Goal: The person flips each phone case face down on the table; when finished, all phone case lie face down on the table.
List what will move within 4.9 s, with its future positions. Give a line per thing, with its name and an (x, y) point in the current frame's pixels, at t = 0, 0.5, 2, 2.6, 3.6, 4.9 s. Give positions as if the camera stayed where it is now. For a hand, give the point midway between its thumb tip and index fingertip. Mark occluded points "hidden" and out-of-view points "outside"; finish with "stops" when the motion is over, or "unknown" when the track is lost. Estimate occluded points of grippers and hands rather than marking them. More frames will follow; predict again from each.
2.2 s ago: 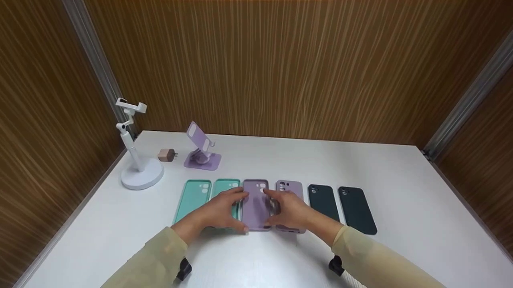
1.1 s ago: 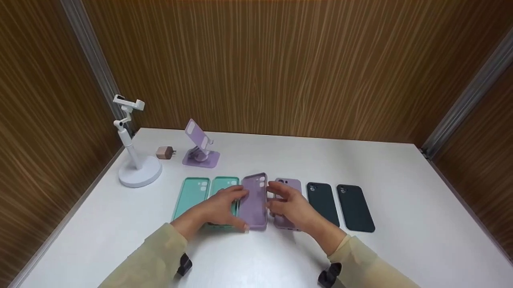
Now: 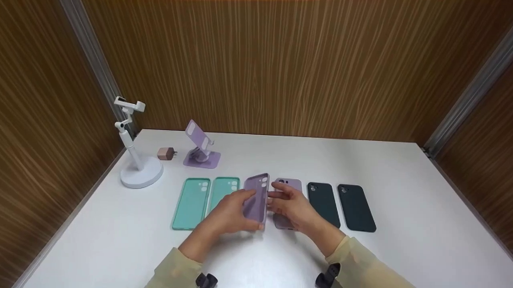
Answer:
left hand: (264, 206) (264, 202) (258, 186) (253, 187) (247, 183) (250, 192)
right hand: (274, 190) (271, 189) (259, 191) (259, 192) (268, 188) (273, 195)

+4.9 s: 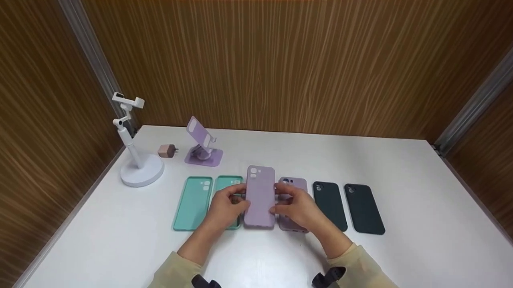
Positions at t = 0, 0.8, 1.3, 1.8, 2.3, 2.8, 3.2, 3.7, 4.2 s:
left hand: (253, 192) (253, 196) (254, 197) (255, 198) (253, 192) (228, 181) (220, 185) (223, 190) (224, 193)
right hand: (277, 195) (278, 198) (278, 200) (277, 200) (278, 197) (265, 189) (248, 190) (244, 192) (242, 198)

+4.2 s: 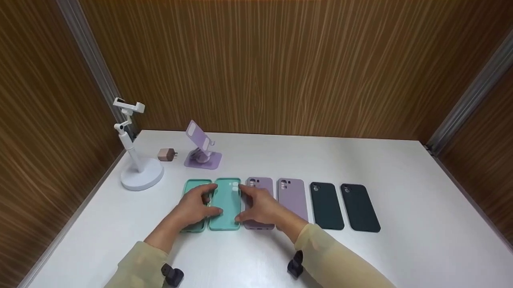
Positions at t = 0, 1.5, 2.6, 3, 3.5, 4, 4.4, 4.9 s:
left hand: (224, 195) (221, 186) (223, 186) (224, 184) (231, 187) (234, 192) stops
right hand: (241, 199) (241, 205) (236, 199) (236, 181) (237, 177) (238, 180) (240, 181) (240, 183)

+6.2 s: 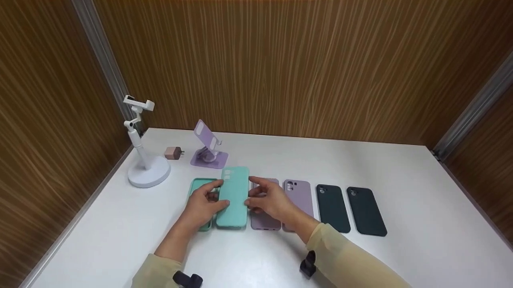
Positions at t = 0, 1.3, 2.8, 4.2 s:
left hand: (230, 189) (230, 192) (231, 194) (206, 177)
right hand: (251, 188) (251, 192) (251, 194) (232, 184)

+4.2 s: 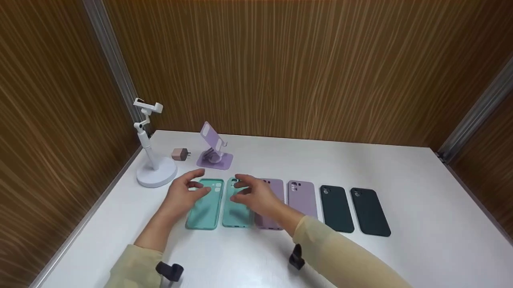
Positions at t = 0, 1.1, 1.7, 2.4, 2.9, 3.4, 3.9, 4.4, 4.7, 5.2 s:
mint green phone case: (205, 203) (205, 204) (205, 204) (205, 203) (206, 199) (209, 198) (207, 198) (207, 197) (209, 197) (215, 198)
left hand: (212, 177) (205, 192) (203, 192) (200, 189) (203, 181) (208, 180) (207, 180) (210, 180) (213, 180) (218, 183)
right hand: (237, 184) (221, 197) (221, 200) (221, 201) (220, 202) (219, 200) (217, 188) (221, 180) stops

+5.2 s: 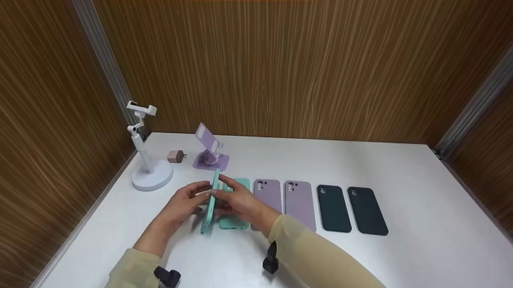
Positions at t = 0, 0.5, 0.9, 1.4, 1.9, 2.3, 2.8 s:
right hand: (219, 180) (221, 181) (222, 178) (222, 181) (221, 185) (220, 189) (221, 191)

